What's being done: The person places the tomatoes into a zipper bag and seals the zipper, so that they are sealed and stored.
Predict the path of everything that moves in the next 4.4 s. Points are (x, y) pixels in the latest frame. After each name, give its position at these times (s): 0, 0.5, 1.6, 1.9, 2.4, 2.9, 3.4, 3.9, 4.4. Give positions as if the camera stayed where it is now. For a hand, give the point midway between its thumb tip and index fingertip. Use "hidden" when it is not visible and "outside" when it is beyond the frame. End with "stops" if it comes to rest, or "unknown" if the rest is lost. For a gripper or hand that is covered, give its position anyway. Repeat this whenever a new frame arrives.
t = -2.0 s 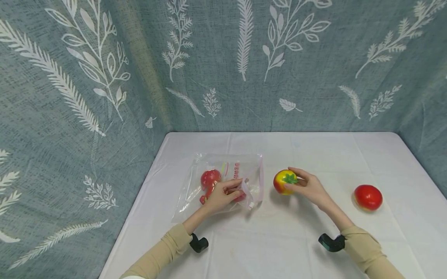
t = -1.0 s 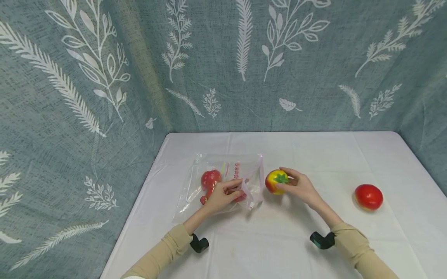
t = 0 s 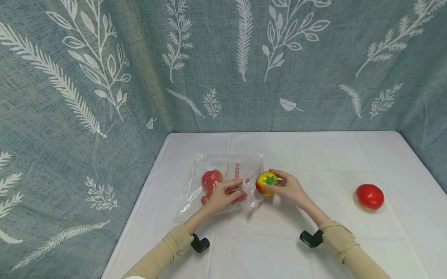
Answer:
yellow-red tomato with green stem: (267, 184) (261, 186) (258, 183) (256, 181) (255, 179) (253, 175) stops
right hand: (258, 177) (251, 178) (248, 175) (246, 174) (246, 172) stops

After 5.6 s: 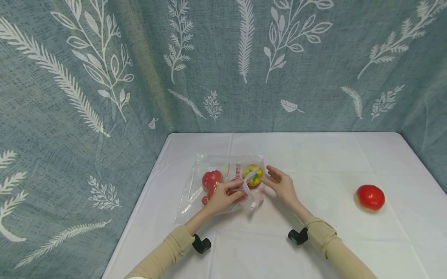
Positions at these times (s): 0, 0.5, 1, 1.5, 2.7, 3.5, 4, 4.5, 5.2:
right hand: (255, 172) (262, 172) (270, 171) (277, 170) (312, 162) (336, 166) (351, 170) (359, 177) (365, 187)

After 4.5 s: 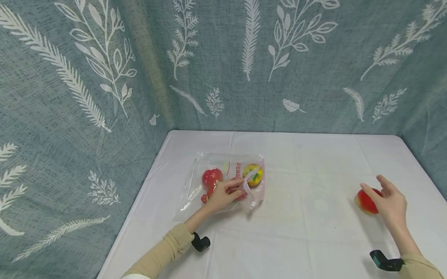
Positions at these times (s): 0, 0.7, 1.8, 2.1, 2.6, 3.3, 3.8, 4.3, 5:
red tomato: (369, 201) (369, 201) (370, 200) (370, 200) (371, 198) (374, 194) (369, 191) (361, 187) (346, 183)
right hand: (359, 178) (364, 188) unknown

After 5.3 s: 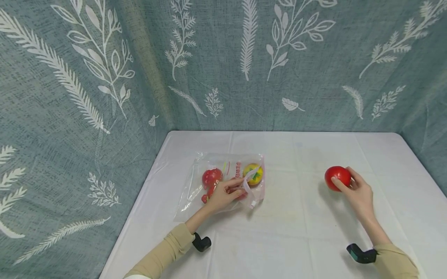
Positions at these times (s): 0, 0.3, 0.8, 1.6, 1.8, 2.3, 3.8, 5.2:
red tomato: (337, 178) (330, 178) (311, 179) (296, 178) (292, 178) (284, 178) (266, 186) (255, 186)
right hand: (331, 171) (322, 170) (301, 171) (287, 172) (283, 172) (274, 172) (255, 179) (245, 181)

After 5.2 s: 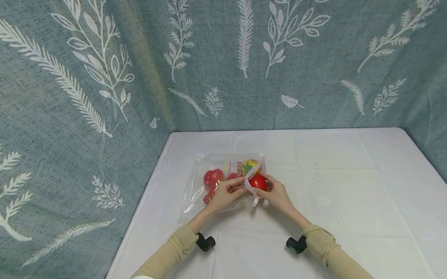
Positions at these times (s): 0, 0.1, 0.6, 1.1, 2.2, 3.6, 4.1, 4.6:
red tomato: (257, 184) (257, 184) (254, 186) (252, 186) (247, 188) stops
left hand: (238, 183) (238, 183) (238, 183) (239, 183) (239, 184) (241, 186) (242, 186) (250, 203)
right hand: (247, 180) (246, 180) (246, 181) (245, 183) (240, 183) (261, 155) (253, 155) (253, 156)

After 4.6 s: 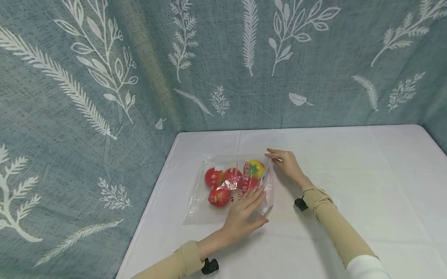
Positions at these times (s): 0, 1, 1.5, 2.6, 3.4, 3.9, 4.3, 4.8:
clear plastic zipper bag: (231, 184) (233, 182) (246, 170) (288, 157) (298, 162) stops
yellow-red tomato with green stem: (254, 170) (256, 169) (266, 158) (309, 158) (322, 176) (322, 176) stops
red tomato: (250, 186) (254, 186) (257, 172) (280, 154) (273, 163) (269, 170) (269, 170) (272, 169)
left hand: (256, 205) (253, 191) (242, 173) (228, 127) (239, 130) stops
right hand: (259, 156) (264, 157) (276, 148) (329, 132) (342, 132) (343, 130) (348, 121) (301, 107)

